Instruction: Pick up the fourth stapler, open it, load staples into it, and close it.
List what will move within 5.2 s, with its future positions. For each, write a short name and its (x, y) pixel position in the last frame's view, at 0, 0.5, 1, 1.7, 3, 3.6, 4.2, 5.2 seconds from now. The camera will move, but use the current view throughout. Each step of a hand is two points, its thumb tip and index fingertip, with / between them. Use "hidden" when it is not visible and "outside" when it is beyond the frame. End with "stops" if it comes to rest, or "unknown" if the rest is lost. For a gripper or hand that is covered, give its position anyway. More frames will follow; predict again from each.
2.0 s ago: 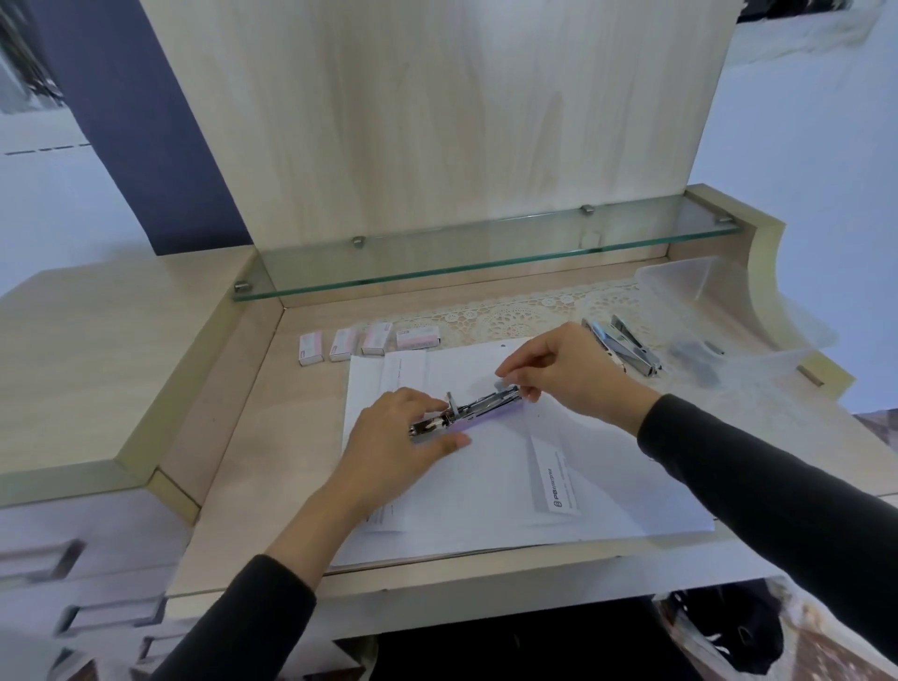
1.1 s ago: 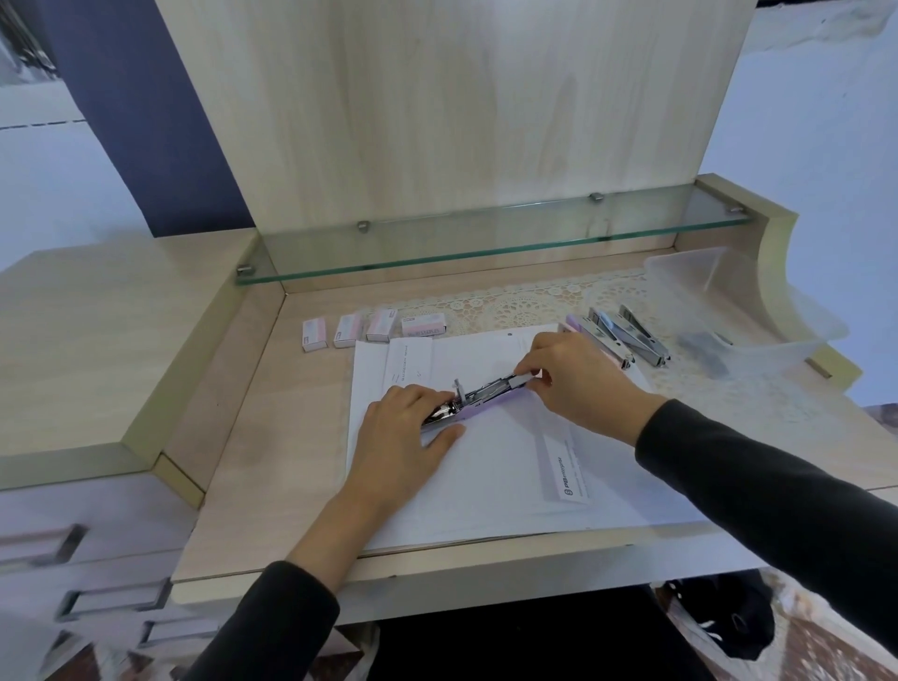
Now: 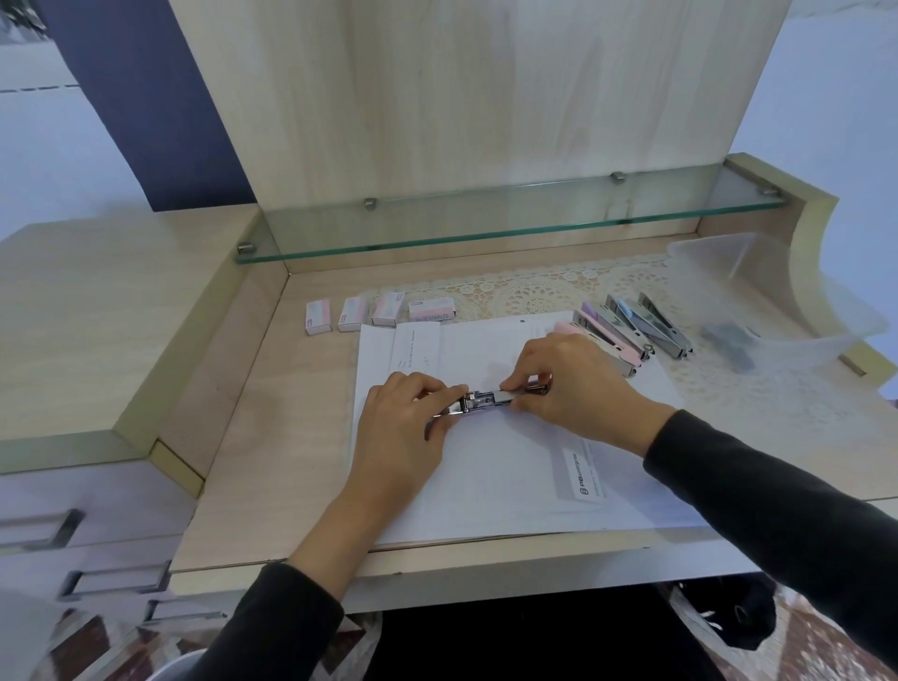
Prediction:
purple stapler: (480, 402) (481, 403) (482, 401) (484, 399) (492, 400) (462, 398) (450, 381) (468, 384)
left hand: (447, 413)/(459, 387) (449, 414)/(459, 388) (448, 413)/(458, 389) (453, 404)/(459, 388) (441, 404)/(478, 384) (406, 409)/(405, 364) (459, 382)/(425, 327) (467, 388)/(447, 352)
right hand: (505, 394)/(497, 385) (510, 402)/(497, 399) (509, 396)/(497, 398) (533, 407)/(519, 398) (530, 405)/(521, 378) (529, 388)/(520, 365) (469, 395)/(474, 367) (457, 400)/(455, 376)

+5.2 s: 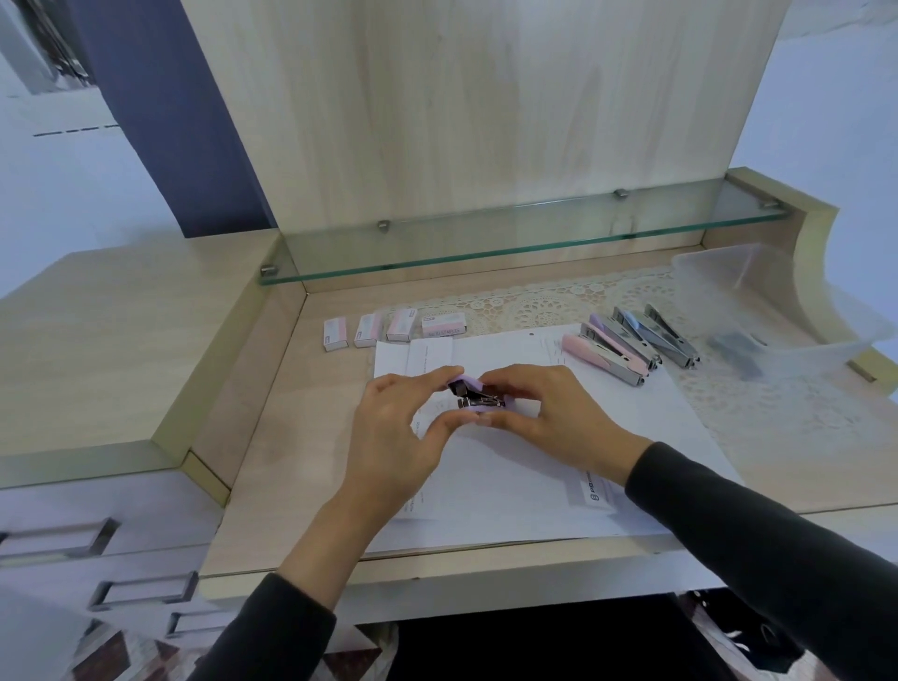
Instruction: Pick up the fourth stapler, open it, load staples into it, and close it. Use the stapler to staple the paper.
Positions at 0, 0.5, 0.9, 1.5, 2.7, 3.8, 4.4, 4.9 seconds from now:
purple stapler: (480, 395) (538, 375) (654, 360) (616, 390) (600, 390) (610, 378) stops
white printed paper with folded edges: (487, 435) (487, 435) (487, 435) (501, 445) (497, 368) (503, 355) stops
left hand: (479, 397)/(459, 364) (516, 386)/(506, 329) (546, 341)/(530, 323) (542, 334)/(532, 331) (554, 225)/(556, 232) (571, 224)/(570, 229) (564, 225)/(559, 226) (567, 225)/(563, 227)
right hand: (469, 410)/(467, 388) (513, 399)/(516, 357) (615, 388)/(632, 357) (590, 335)/(600, 380) (565, 401)/(581, 379) (579, 386)/(591, 377) (573, 390)/(593, 384) (575, 390)/(579, 369)

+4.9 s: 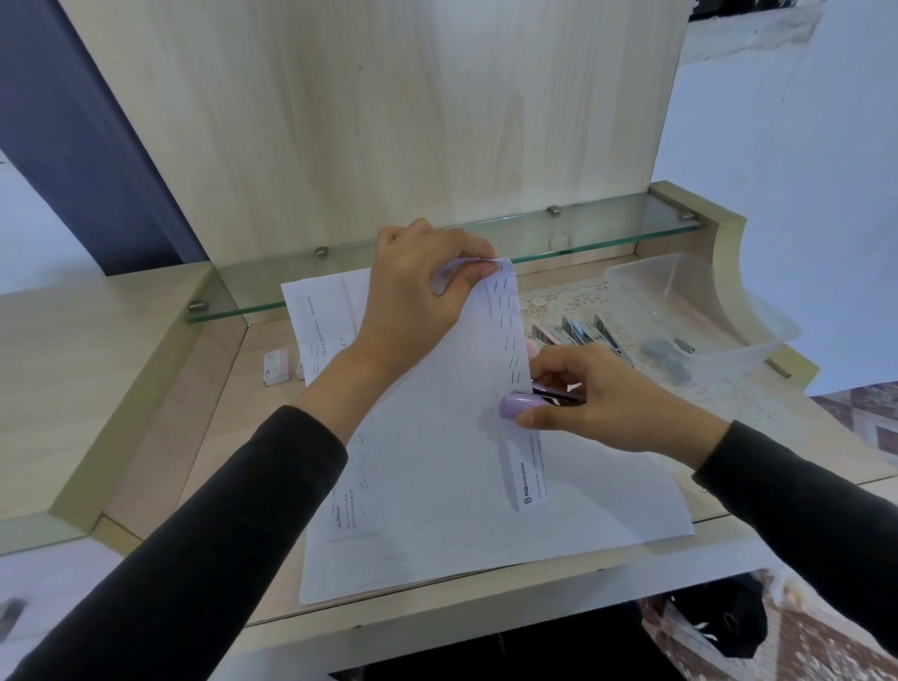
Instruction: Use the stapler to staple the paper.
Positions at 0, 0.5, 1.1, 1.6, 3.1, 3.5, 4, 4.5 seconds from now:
purple stapler: (539, 403) (541, 404) (541, 400) (540, 400) (544, 399) (545, 397) (549, 405) (579, 397)
white printed paper with folded edges: (418, 396) (417, 397) (417, 399) (418, 391) (417, 379) (419, 380) (406, 386) (391, 443)
left hand: (487, 251)/(485, 252) (488, 251)/(491, 252) (492, 251)/(492, 253) (496, 243)/(497, 249) (501, 243)/(499, 248) (502, 240)/(501, 246) (489, 245)/(489, 251) (438, 304)/(430, 287)
right hand: (509, 414)/(514, 391) (507, 414)/(518, 399) (508, 411)/(532, 399) (503, 409)/(529, 398) (504, 409)/(555, 403) (502, 403)/(556, 403) (504, 404)/(533, 412) (550, 371)/(524, 382)

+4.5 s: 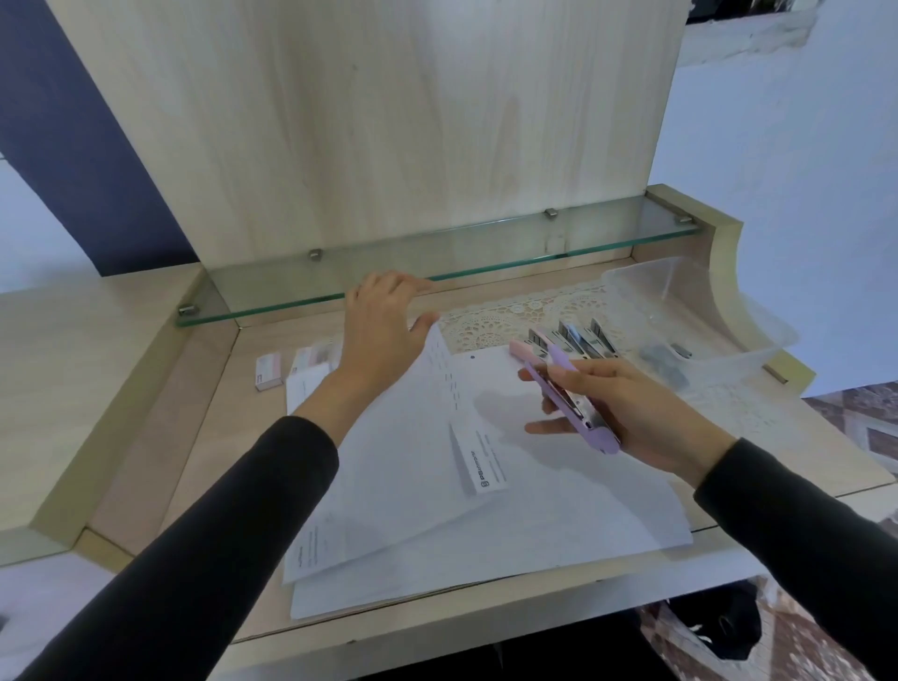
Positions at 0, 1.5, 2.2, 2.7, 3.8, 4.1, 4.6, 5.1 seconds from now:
purple stapler: (577, 404) (496, 434) (494, 412) (506, 400) (536, 412) (553, 402) (552, 371) (507, 415)
white printed paper with folded edges: (386, 449) (382, 444) (382, 444) (382, 444) (382, 444) (386, 452) (391, 442) (382, 421)
left hand: (434, 308)/(426, 290) (487, 395)/(486, 393) (471, 398)/(471, 370) (511, 402)/(492, 370) (470, 368)/(461, 356) (422, 347)/(408, 330) (439, 317)/(442, 312) (445, 276)/(451, 277)
right hand: (548, 378)/(521, 389) (502, 415)/(503, 410) (506, 397)/(488, 369) (497, 405)/(475, 352) (508, 433)/(502, 390) (533, 401)/(522, 386) (529, 369)/(525, 345) (476, 420)/(479, 399)

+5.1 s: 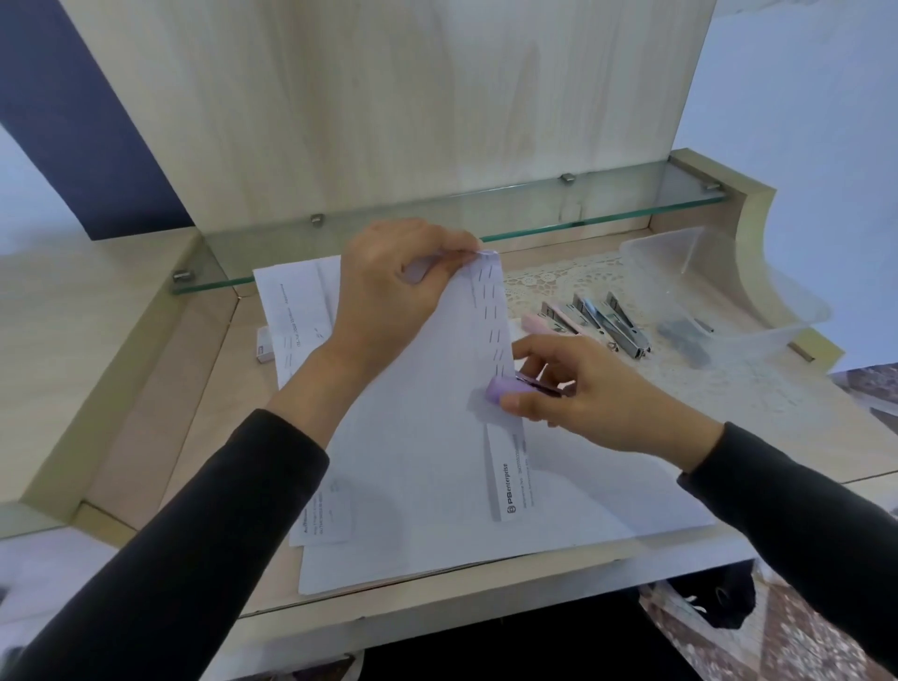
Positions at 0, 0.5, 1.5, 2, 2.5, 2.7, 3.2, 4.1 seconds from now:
purple stapler: (525, 390) (533, 407) (532, 408) (529, 419) (577, 403) (553, 387) (536, 344) (569, 337)
white printed paper with folded edges: (393, 396) (392, 400) (396, 407) (386, 408) (384, 453) (382, 462) stops
left hand: (462, 240)/(468, 242) (459, 242)/(467, 248) (467, 250)/(469, 245) (458, 250)/(459, 249) (440, 290)/(433, 255) (432, 341)/(429, 318) (429, 450)/(424, 390) (305, 403)/(294, 373)
right hand: (491, 396)/(496, 373) (499, 417)/(501, 406) (497, 414)/(523, 418) (494, 437)/(507, 417) (550, 414)/(550, 399) (539, 399)/(564, 393) (518, 329)/(541, 331) (475, 425)/(483, 405)

